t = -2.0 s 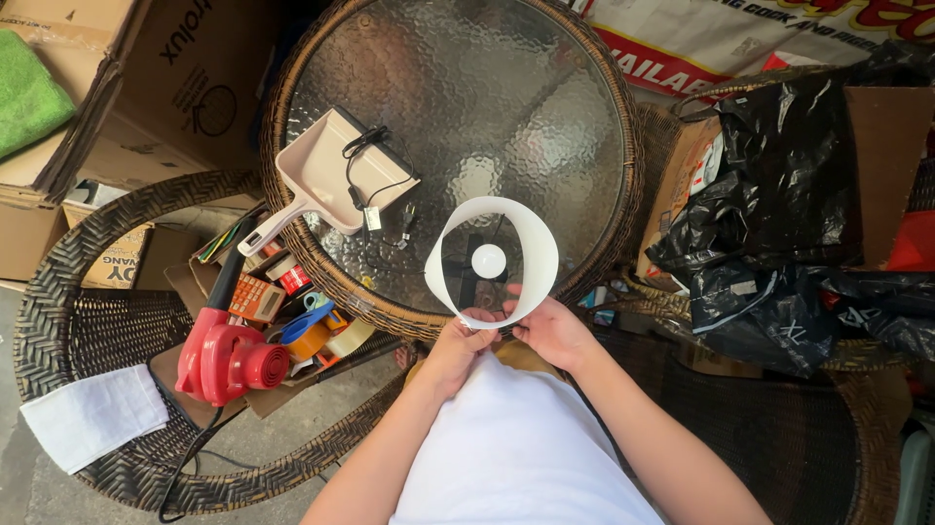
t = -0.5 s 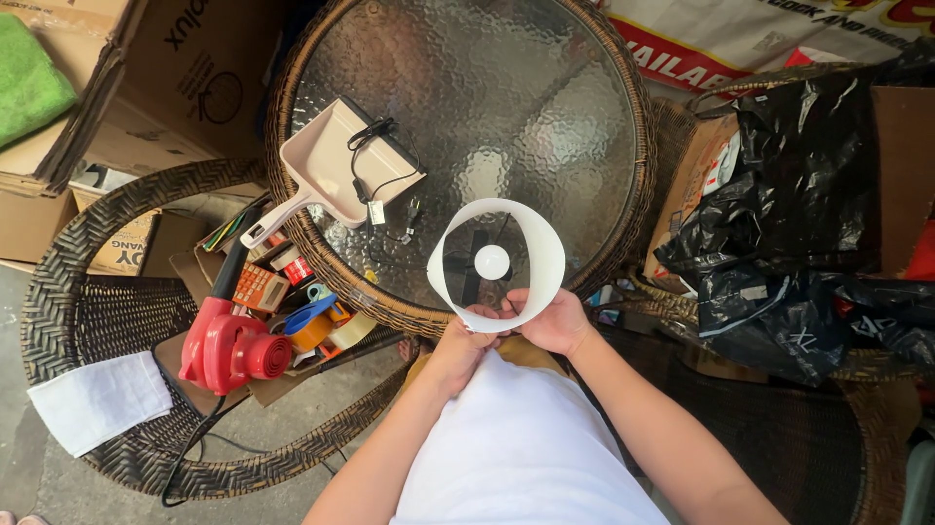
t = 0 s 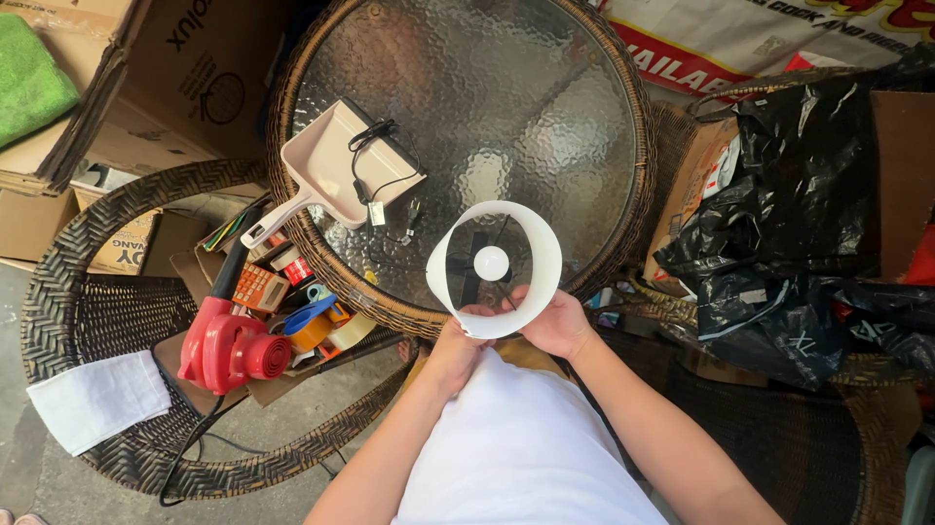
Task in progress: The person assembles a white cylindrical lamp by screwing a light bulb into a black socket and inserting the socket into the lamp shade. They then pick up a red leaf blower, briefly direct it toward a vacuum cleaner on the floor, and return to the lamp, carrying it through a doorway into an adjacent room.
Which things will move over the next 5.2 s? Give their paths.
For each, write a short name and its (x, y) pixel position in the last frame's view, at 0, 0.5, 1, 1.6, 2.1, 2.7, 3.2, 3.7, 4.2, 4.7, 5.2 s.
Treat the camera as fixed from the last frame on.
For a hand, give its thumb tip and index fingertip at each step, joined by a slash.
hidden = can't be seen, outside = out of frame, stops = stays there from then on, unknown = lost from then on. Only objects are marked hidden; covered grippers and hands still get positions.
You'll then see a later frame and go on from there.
black power cord: (371, 157) (371, 157) (371, 157) (371, 157) (371, 157) (371, 157) (371, 157) (371, 157) (371, 157) (371, 157) (363, 137)
left hand: (496, 325)/(491, 315) (398, 282)/(408, 274) (427, 252)/(441, 247) (426, 259)/(430, 260) (428, 277)/(428, 270) (419, 284)/(407, 258) (456, 327)/(425, 239) (464, 348)/(428, 242) (479, 347)/(465, 266) (396, 298)/(389, 286) (377, 179)/(353, 159)
right hand: (540, 291)/(523, 294) (557, 240)/(538, 240) (513, 211)/(506, 209) (514, 219)/(509, 219) (514, 224)/(507, 218) (529, 230)/(515, 211) (518, 323)/(531, 265) (522, 335)/(566, 224) (528, 342)/(547, 233) (544, 280)/(539, 272) (535, 324)/(531, 319)

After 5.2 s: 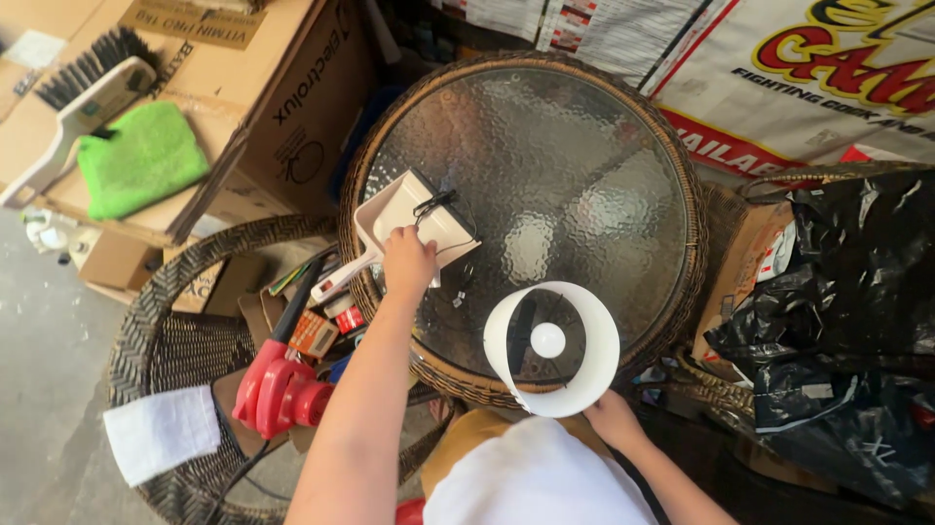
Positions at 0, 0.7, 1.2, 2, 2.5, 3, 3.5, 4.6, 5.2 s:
white cylindrical lamp: (551, 347) (549, 349) (552, 345) (552, 345) (552, 345) (552, 345) (552, 345) (547, 351) (533, 366)
black power cord: (431, 209) (436, 208) (448, 213) (437, 382) (440, 403) (467, 391) (450, 418) (531, 372) (519, 348)
left hand: (437, 245)/(418, 226) (445, 244)/(418, 223) (445, 233)/(432, 229) (422, 340)/(435, 352) (430, 348)/(433, 360) (460, 412)/(458, 398) (433, 435)/(394, 415) (487, 345)/(508, 315) (505, 351)/(518, 335)
right hand: (579, 398)/(575, 392) (516, 408)/(511, 386) (516, 420)/(521, 409) (437, 417)/(458, 379) (465, 421)/(465, 412) (462, 382)/(459, 386) (461, 387)/(460, 383) (506, 378)/(526, 349) (510, 375)/(520, 343)

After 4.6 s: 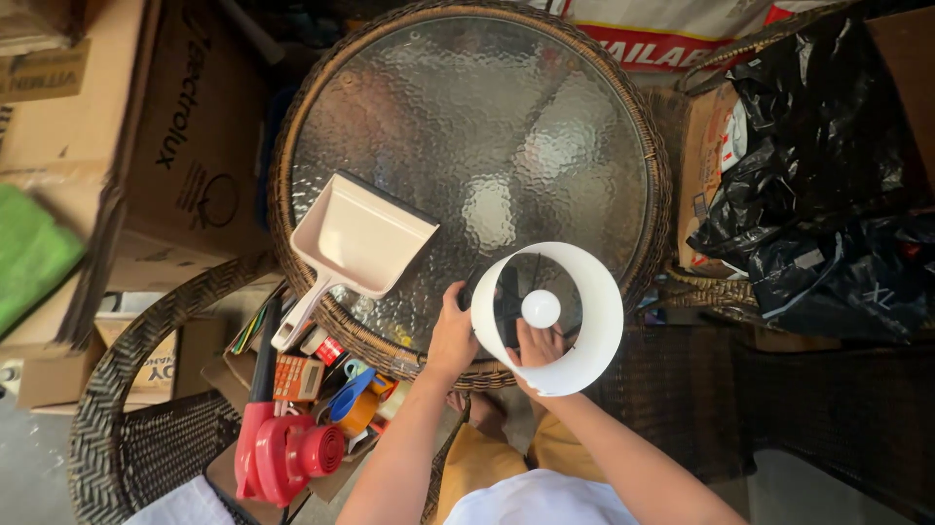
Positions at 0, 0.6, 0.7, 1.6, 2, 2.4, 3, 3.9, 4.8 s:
white cylindrical lamp: (545, 316) (536, 337) (535, 358) outside outside outside outside outside outside
black power cord: (535, 338) (516, 320) (505, 326) outside outside outside outside outside hidden
left hand: (481, 328)/(493, 290) (502, 327)/(510, 306) (496, 330)/(500, 303) outside outside outside outside outside outside
right hand: (512, 352)/(523, 316) (515, 348)/(515, 313) (506, 353)/(504, 315) outside outside outside outside outside outside

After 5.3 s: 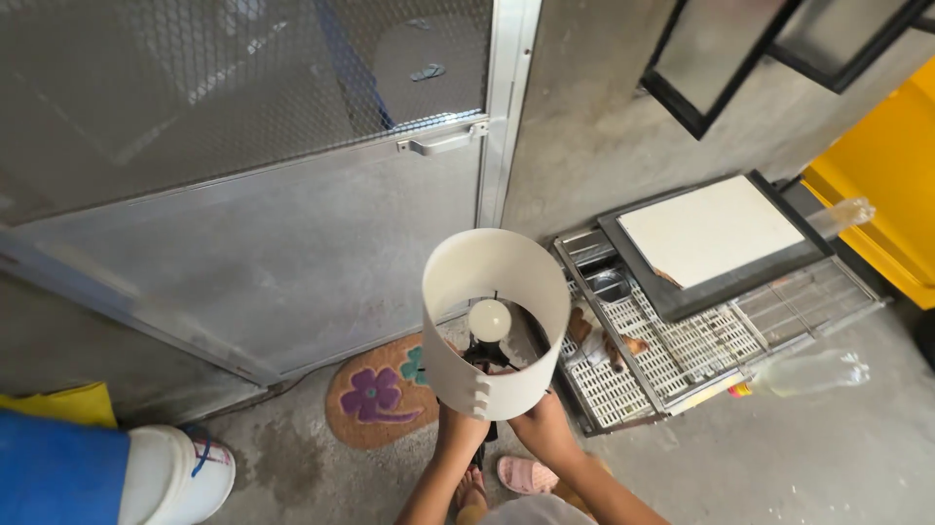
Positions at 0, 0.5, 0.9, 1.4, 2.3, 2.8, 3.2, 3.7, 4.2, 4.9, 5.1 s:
white cylindrical lamp: (494, 324) (466, 276) (454, 215) (443, 139) (452, 216) (431, 209) (427, 209) (416, 279) outside outside outside
left hand: (488, 389)/(483, 378) (471, 340)/(465, 329) (473, 280)/(464, 272) (462, 210)/(453, 201) (478, 271)/(468, 264) (463, 260)/(453, 254) (462, 261)/(446, 258) (456, 319)/(445, 319) outside outside outside
right hand: (501, 409)/(498, 384) (488, 347)/(478, 326) (489, 261)/(479, 250) (470, 186)/(451, 168) (496, 246)/(479, 236) (462, 219)/(452, 217) (442, 197)/(439, 193) (454, 280)/(440, 283) (490, 520)/outside outside outside

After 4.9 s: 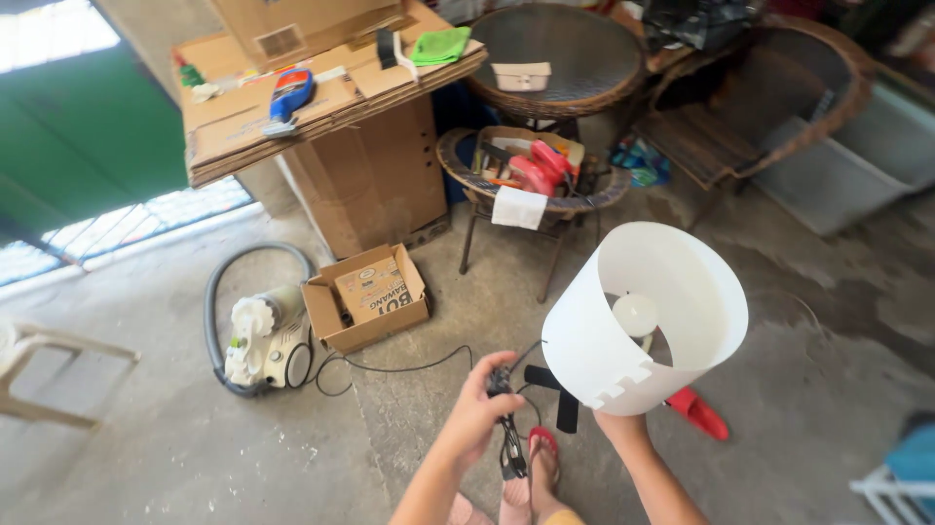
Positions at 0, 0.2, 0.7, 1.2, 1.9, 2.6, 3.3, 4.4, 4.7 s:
white cylindrical lamp: (640, 321) (622, 247) (485, 72) outside (352, 11) (350, 7) stops
black power cord: (507, 416) (502, 343) (413, 208) (331, 109) (355, 109) (346, 83) stops
blue spray bottle: (291, 96) (291, 96) (291, 96) (291, 96) (291, 96) (294, 94) (293, 49) (298, 51) (299, 57)
left hand: (520, 402)/(515, 357) (475, 305)/(490, 293) (388, 194)/(386, 189) (313, 106)/(304, 110) (336, 104)/(331, 107) (300, 102)/(274, 94) (254, 25)/(272, 30) (300, 63)/(281, 60) (317, 81)/(309, 81)
right hand: (592, 378)/(593, 360) (581, 312)/(580, 293) (488, 159)/(482, 142) (394, 66)/(393, 58) (368, 68)/(368, 63) (372, 69)/(374, 66) (378, 81)/(374, 75) (370, 77)/(366, 72) (373, 84)/(369, 78)

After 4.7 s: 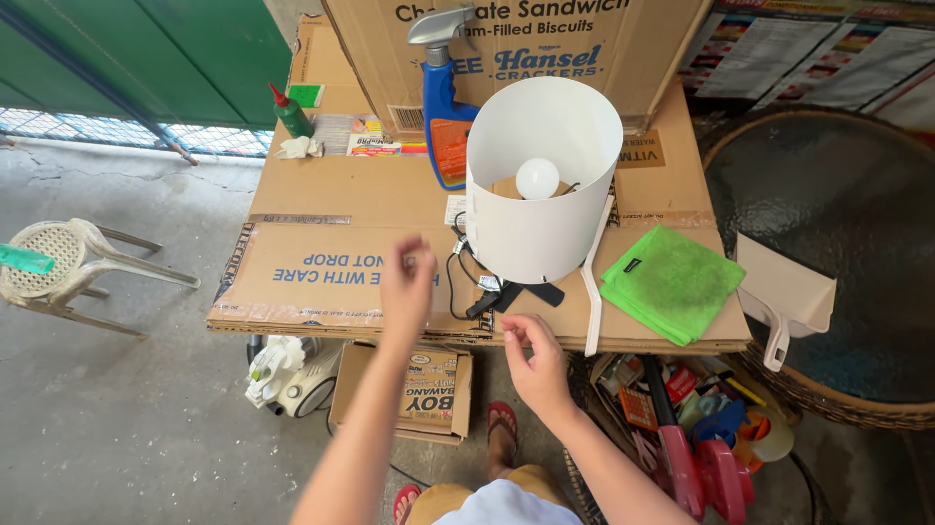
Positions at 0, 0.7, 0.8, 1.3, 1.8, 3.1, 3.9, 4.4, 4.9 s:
red leaf blower: (704, 470) (704, 470) (704, 470) (704, 470) (704, 470) outside outside outside (259, 480)
left hand: (430, 258)/(421, 243) (516, 398)/(513, 383) (519, 414)/(517, 397) outside/(501, 513) outside/(524, 522) outside outside outside (282, 495)/(278, 497)
right hand: (508, 334)/(506, 321) (536, 391)/(533, 378) (540, 401)/(537, 386) (508, 518)/(509, 499) outside/(632, 521) outside outside (266, 513)/outside (279, 435)/(276, 462)

